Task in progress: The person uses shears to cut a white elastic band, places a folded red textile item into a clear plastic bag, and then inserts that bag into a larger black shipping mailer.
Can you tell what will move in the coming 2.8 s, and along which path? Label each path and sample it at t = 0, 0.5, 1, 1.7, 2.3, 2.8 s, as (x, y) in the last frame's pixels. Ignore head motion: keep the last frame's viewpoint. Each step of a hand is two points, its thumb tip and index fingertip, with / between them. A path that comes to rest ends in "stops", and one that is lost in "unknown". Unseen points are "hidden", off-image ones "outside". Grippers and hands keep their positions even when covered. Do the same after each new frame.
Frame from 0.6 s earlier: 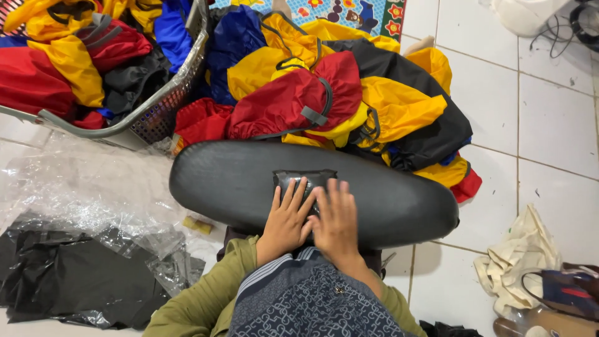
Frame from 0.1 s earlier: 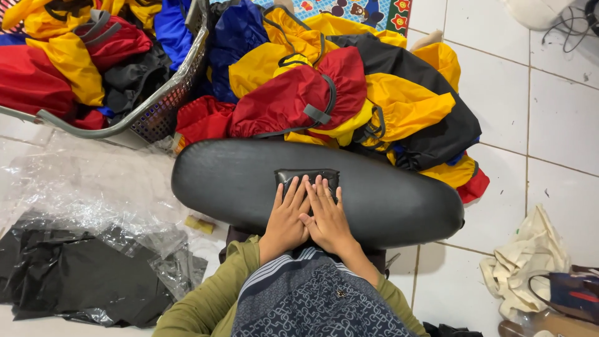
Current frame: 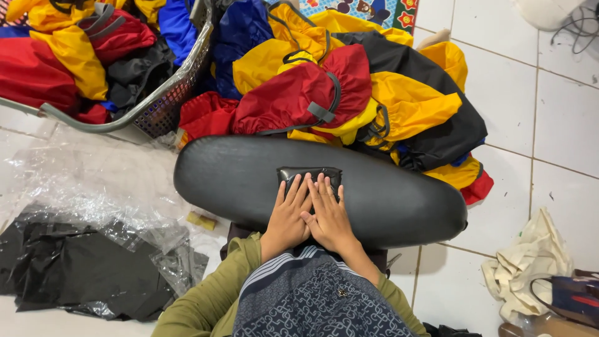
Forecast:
black plastic shipping mailer: (310, 188) (308, 184) (312, 194) (339, 191) (335, 192) (382, 231)
left hand: (320, 214)/(318, 184) (315, 205)/(317, 175) (302, 199)/(305, 173) (320, 217)/(322, 187) (322, 235)/(327, 192) (343, 264)/(367, 234)
right hand: (300, 212)/(308, 180) (303, 200)/(308, 172) (314, 205)/(339, 173) (310, 227)/(320, 210) (323, 202)/(328, 181) (398, 245)/(401, 234)

